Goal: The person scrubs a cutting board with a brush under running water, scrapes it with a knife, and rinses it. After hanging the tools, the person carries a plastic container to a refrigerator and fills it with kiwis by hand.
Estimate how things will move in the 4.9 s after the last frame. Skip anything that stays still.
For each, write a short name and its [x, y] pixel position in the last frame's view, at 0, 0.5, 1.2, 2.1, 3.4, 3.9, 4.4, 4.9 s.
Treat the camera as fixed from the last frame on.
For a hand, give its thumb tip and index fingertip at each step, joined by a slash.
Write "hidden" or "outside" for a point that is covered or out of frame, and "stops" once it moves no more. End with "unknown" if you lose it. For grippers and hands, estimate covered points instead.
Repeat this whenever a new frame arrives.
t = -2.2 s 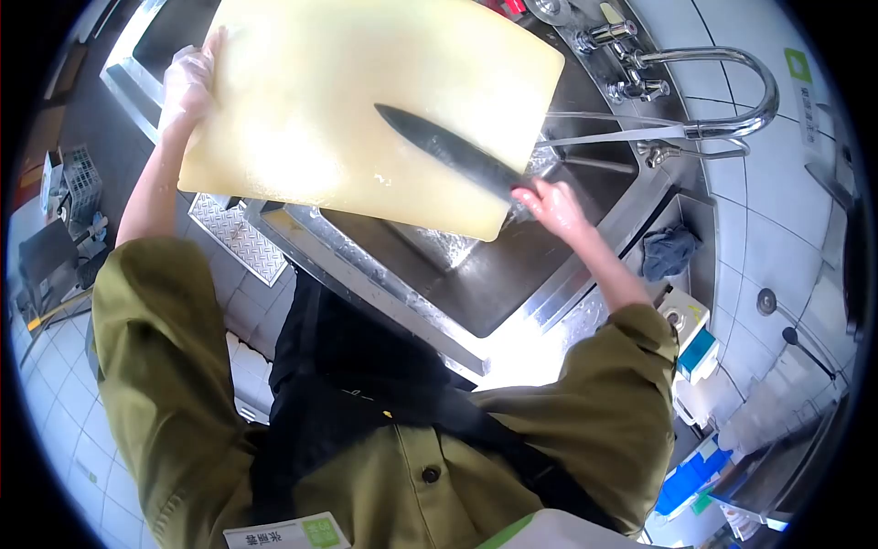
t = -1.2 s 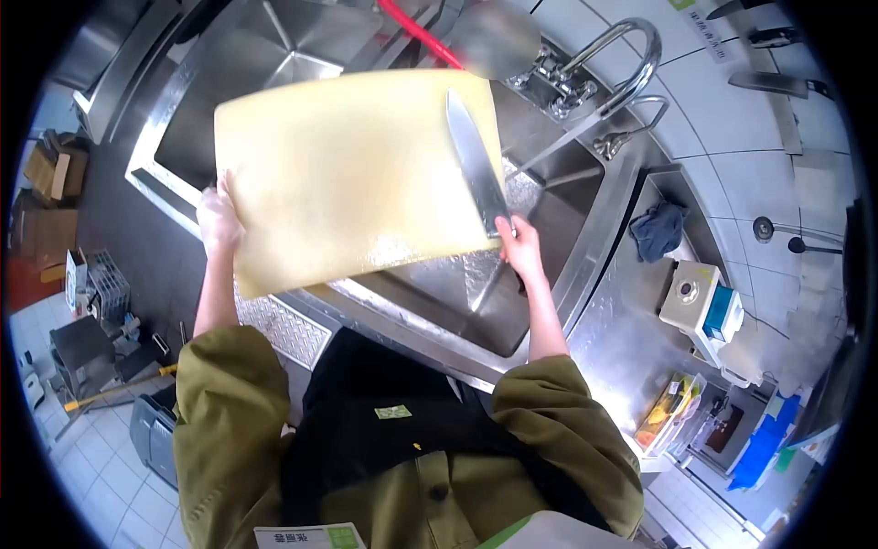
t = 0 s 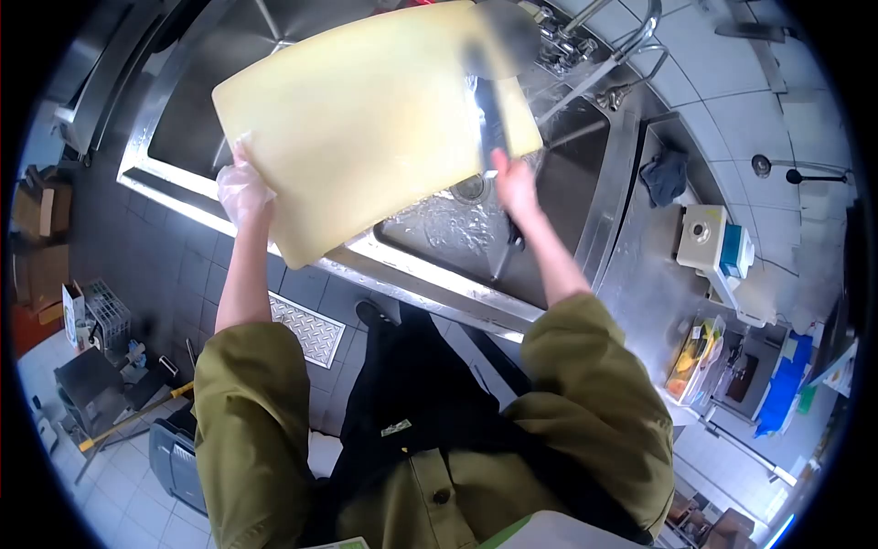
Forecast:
pale yellow cutting board: [370, 121] [363, 123] [369, 129] [363, 131] [360, 139] [366, 130] [377, 117] [393, 134]
large chef's knife with black handle: [490, 124] [495, 116] [374, 174] [408, 161] [316, 173] [467, 87] [460, 102] [515, 112]
left hand: [242, 141]/[252, 167] [246, 144]/[244, 165] [246, 149]/[254, 161] [239, 156]/[251, 164] [243, 164]/[257, 167] [242, 158]/[251, 164] [243, 143]/[246, 159] [241, 137]/[244, 154]
right hand: [498, 153]/[502, 171] [498, 155]/[507, 174] [414, 212]/[436, 218] [427, 181]/[445, 187] [354, 200]/[382, 197] [476, 125]/[485, 149] [486, 136]/[503, 153] [538, 140]/[536, 158]

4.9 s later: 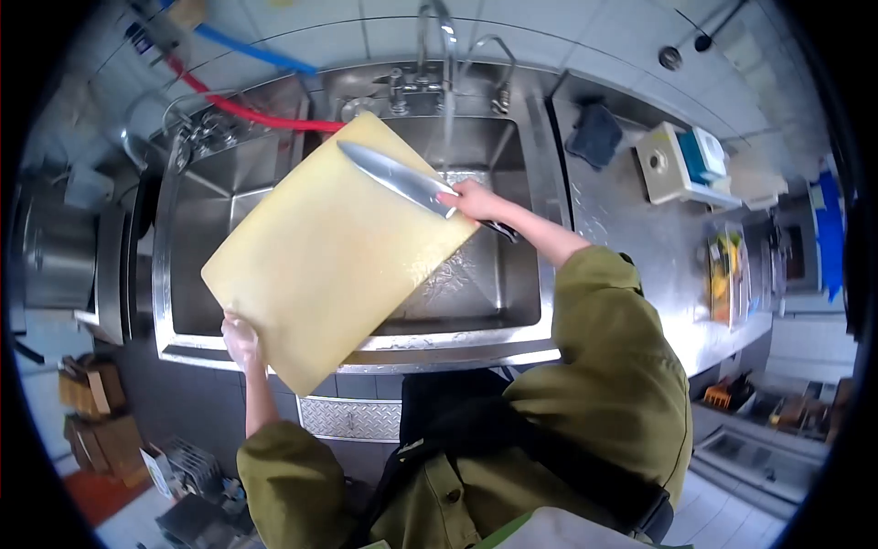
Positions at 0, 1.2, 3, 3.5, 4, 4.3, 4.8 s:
pale yellow cutting board: [336, 250] [495, 212] [488, 243] [385, 270] [366, 231] [359, 224] [338, 241]
large chef's knife with black handle: [409, 184] [541, 172] [563, 171] [465, 233] [429, 230] [405, 235] [432, 224]
left hand: [231, 306]/[241, 314] [393, 208]/[388, 210] [434, 254]/[434, 246] [308, 222]/[319, 224] [330, 162]/[315, 161] [294, 246]/[255, 236] [227, 251]/[235, 273]
right hand: [437, 196]/[450, 207] [571, 197]/[576, 183] [593, 188]/[598, 201] [480, 247]/[475, 259] [432, 267]/[430, 282] [407, 273]/[408, 289] [459, 260]/[467, 266]

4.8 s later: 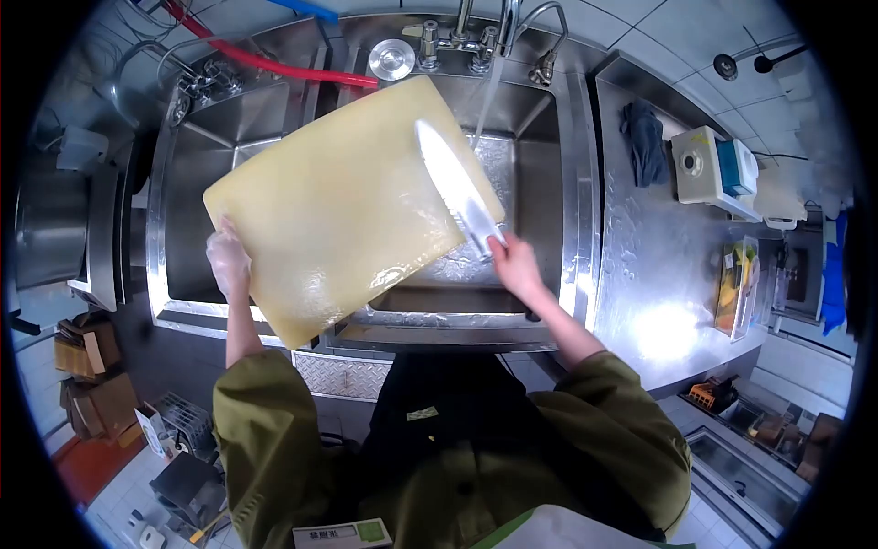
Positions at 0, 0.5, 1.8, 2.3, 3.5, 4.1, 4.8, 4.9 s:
large chef's knife with black handle: [460, 196] [449, 163] [420, 178] [408, 136] [423, 191] [428, 179] [408, 142] [414, 179]
left hand: [227, 216]/[236, 238] [223, 204]/[227, 224] [228, 184]/[221, 202] [227, 181]/[216, 200] [217, 190]/[206, 209] [216, 194]/[206, 212] [214, 196]/[204, 216] [216, 198]/[209, 219]
right hand: [487, 239]/[493, 245] [474, 206]/[491, 217] [465, 169]/[477, 154] [462, 160]/[476, 148] [473, 173]/[490, 158] [475, 163]/[492, 151] [460, 164]/[477, 153] [467, 173]/[484, 163]

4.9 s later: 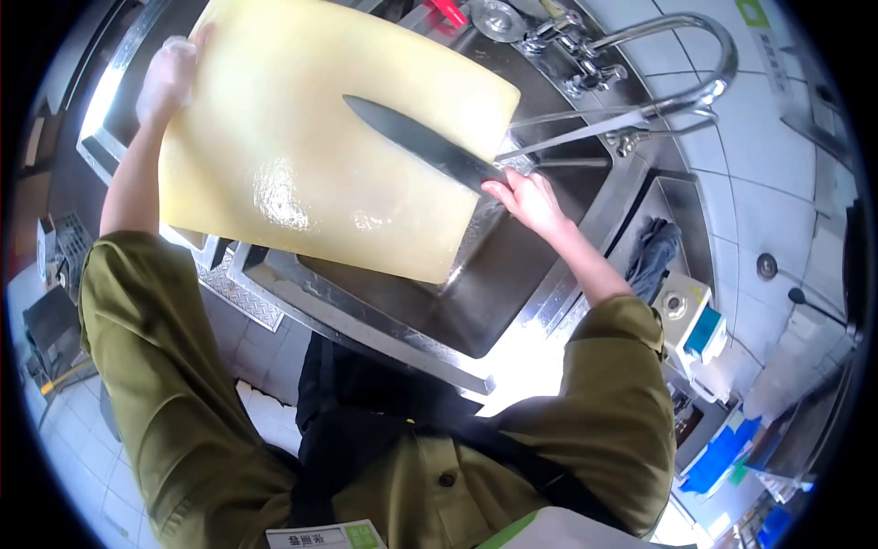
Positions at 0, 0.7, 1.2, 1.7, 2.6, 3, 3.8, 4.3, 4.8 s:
pale yellow cutting board: [335, 135] [336, 136] [310, 146] [311, 152] [318, 144] [323, 145] stops
large chef's knife with black handle: [429, 147] [479, 167] [486, 184] [498, 191] [460, 161] [503, 166] [505, 158] [467, 160] [489, 177]
left hand: [206, 34]/[184, 54] [203, 52]/[194, 83] [196, 57]/[192, 87] [191, 58]/[191, 92] [192, 59]/[194, 88] [198, 56]/[194, 85] stops
right hand: [490, 182]/[512, 182] [469, 217]/[474, 238] [457, 234]/[468, 254] [471, 231]/[482, 249] [467, 214]/[477, 230] [480, 204]/[486, 227] [488, 194]/[496, 213] [471, 212]/[479, 228] [474, 222]/[480, 236]

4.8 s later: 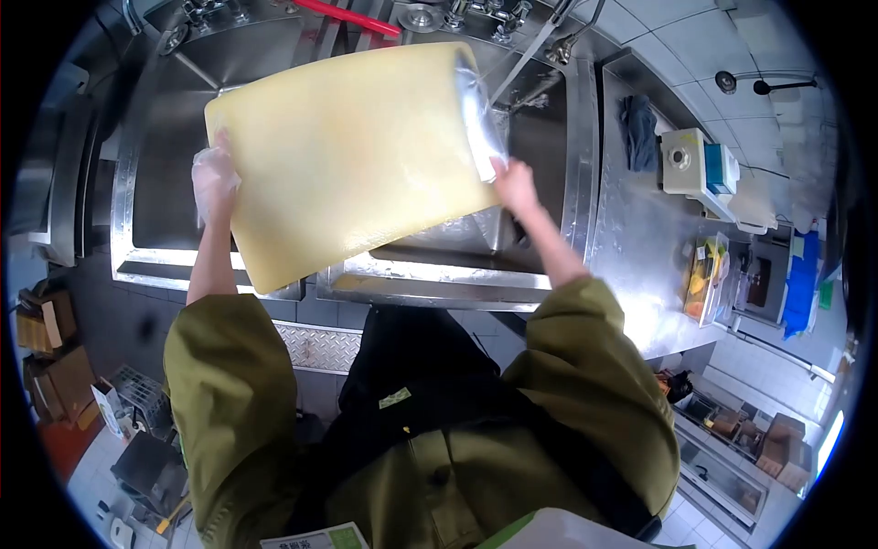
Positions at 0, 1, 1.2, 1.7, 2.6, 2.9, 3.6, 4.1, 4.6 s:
large chef's knife with black handle: [480, 126] [435, 162] [445, 136] [453, 110] [416, 127] [486, 118] [435, 122] [346, 191] [357, 158]
left hand: [225, 129]/[224, 158] [226, 127]/[223, 157] [227, 129]/[225, 159] [226, 131]/[227, 158] [221, 134]/[229, 153] [216, 132]/[225, 151] [213, 130]/[225, 148] [221, 133]/[231, 144] [231, 136]/[229, 141]
right hand: [488, 162]/[498, 174] [476, 190]/[494, 197] [473, 174]/[491, 182] [478, 142]/[495, 153] [431, 173]/[447, 180] [487, 147]/[502, 164] [429, 162]/[445, 181] [392, 216]/[419, 217] [397, 202]/[422, 200]

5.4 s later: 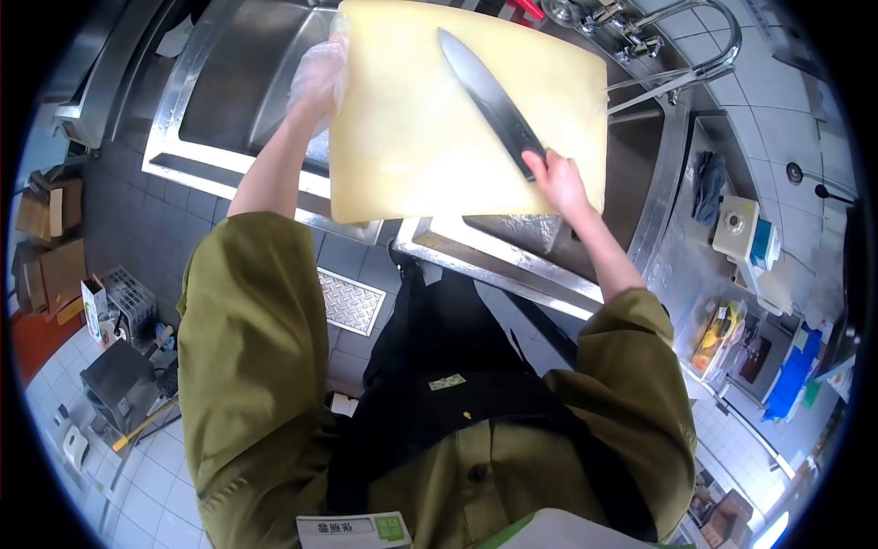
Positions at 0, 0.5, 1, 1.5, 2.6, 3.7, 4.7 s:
large chef's knife with black handle: [497, 108] [479, 117] [442, 149] [504, 104] [459, 152] [601, 149] [655, 120]
left hand: [348, 51]/[343, 52] [354, 48]/[346, 48] [355, 57]/[346, 43] [348, 56]/[343, 44] [355, 44]/[345, 41] [357, 32]/[351, 46] [346, 40]/[341, 37]
right hand: [514, 167]/[532, 180] [513, 158]/[530, 171] [492, 182]/[509, 193] [516, 155]/[530, 173] [520, 183]/[536, 188] [600, 179]/[606, 195] [663, 113]/[660, 117]

